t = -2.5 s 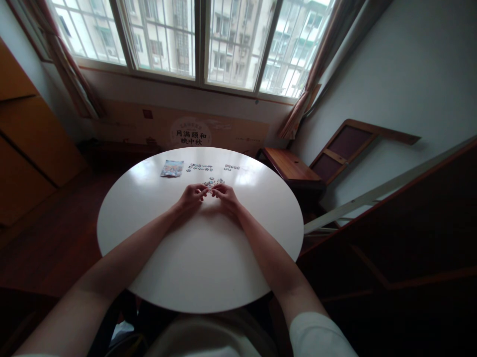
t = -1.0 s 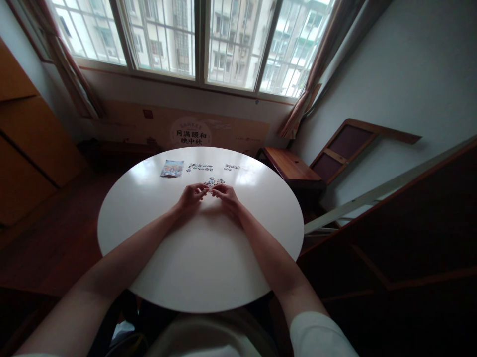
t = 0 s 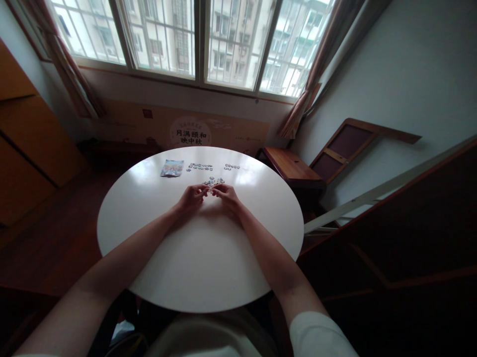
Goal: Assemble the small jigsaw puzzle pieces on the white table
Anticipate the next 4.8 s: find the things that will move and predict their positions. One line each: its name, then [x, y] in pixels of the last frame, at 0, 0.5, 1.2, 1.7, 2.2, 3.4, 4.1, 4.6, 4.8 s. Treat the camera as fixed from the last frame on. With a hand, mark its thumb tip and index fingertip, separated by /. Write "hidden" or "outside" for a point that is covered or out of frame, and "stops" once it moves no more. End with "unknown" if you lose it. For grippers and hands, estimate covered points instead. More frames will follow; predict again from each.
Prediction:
small jigsaw puzzle piece: [209, 187] [209, 188] [209, 187] [208, 188] [209, 190] [198, 190] [195, 183] [193, 175] [193, 173]
left hand: [210, 189]/[212, 191] [209, 190]/[211, 192] [209, 190]/[211, 192] [208, 190]/[208, 186] [212, 192]/[210, 189] [200, 190]/[197, 195] [202, 184]/[196, 179] [202, 178]/[196, 173] [202, 177]/[196, 171]

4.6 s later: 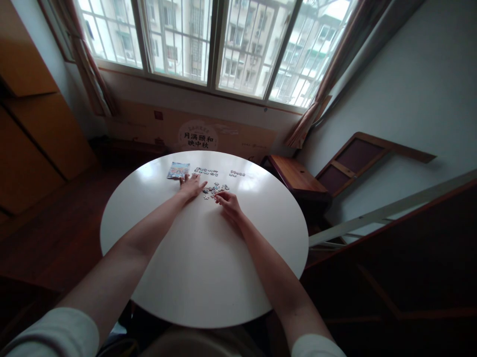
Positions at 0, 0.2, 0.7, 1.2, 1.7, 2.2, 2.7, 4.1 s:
left hand: [207, 182]/[201, 176] [206, 182]/[201, 174] [210, 194]/[209, 187] [211, 198]/[213, 190] [212, 199]/[213, 192] [213, 198]/[211, 193] [203, 195]/[203, 191] [204, 195]/[198, 191]
right hand: [216, 197]/[214, 197] [216, 196]/[214, 197] [228, 191]/[226, 190] [225, 196]/[223, 193] stops

